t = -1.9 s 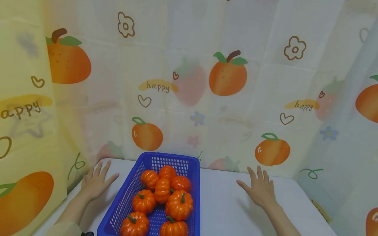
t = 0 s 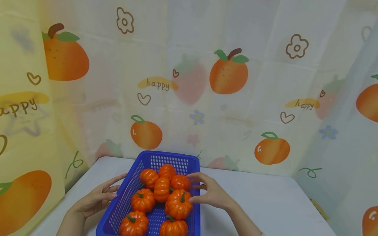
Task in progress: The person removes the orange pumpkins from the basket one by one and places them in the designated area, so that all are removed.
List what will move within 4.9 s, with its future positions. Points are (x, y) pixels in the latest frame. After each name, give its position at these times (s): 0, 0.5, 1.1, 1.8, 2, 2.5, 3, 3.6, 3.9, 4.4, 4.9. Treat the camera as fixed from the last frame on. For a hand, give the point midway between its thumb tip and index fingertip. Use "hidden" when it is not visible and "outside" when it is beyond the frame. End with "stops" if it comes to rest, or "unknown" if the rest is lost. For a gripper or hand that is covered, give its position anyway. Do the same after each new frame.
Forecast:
small orange pumpkin: (179, 205) (179, 205) (178, 204) (180, 197) (182, 192) (192, 178) (205, 170) (219, 166) (224, 166) (226, 171) (225, 176)
right hand: (184, 186) (177, 197) (176, 204) (175, 195) (177, 191) (189, 177) (202, 168) (215, 164) (221, 164) (225, 169) (223, 173)

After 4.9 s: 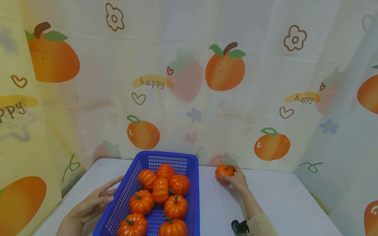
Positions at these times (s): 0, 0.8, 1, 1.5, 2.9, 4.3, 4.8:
right hand: (222, 170) (222, 171) (222, 170) (228, 165) (198, 163) (161, 214) (164, 222)

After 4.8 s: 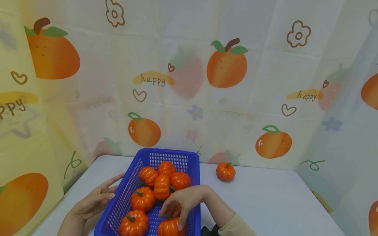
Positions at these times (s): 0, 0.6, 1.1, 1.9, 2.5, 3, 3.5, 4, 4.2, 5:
small orange pumpkin: (172, 228) (174, 228) (169, 226) (170, 198) (180, 181) (196, 166) (213, 161) (233, 158) (241, 158) (252, 168)
right hand: (165, 219) (163, 221) (164, 217) (167, 186) (179, 170) (199, 156) (213, 153) (233, 151) (240, 150) (248, 160)

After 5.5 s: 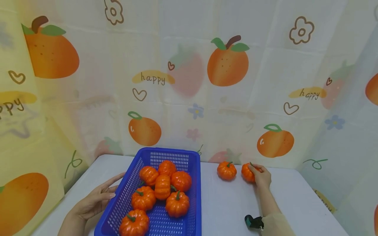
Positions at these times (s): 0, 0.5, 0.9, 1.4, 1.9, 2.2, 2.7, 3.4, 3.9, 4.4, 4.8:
right hand: (247, 165) (245, 166) (246, 165) (250, 159) (240, 152) (226, 150) (201, 158) (164, 178) (142, 190) (133, 207) (133, 215)

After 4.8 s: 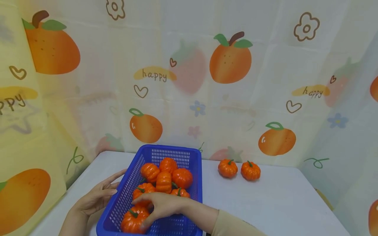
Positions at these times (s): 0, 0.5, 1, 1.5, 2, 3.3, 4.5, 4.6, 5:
small orange pumpkin: (136, 220) (140, 221) (143, 220) (145, 219) (148, 211) (197, 153) (231, 146) (235, 146) (250, 147)
right hand: (135, 212) (139, 216) (143, 216) (145, 217) (146, 207) (197, 151) (231, 145) (234, 145) (249, 145)

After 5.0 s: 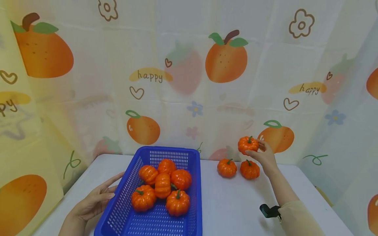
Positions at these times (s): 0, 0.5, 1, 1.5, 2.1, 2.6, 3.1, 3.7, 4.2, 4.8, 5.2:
small orange pumpkin: (248, 146) (267, 154) (272, 164) (273, 170) stops
right hand: (248, 144) (266, 154) (272, 163) (273, 169) (275, 170) (277, 169) (277, 160) (247, 149) (208, 156) (176, 173) (164, 185)

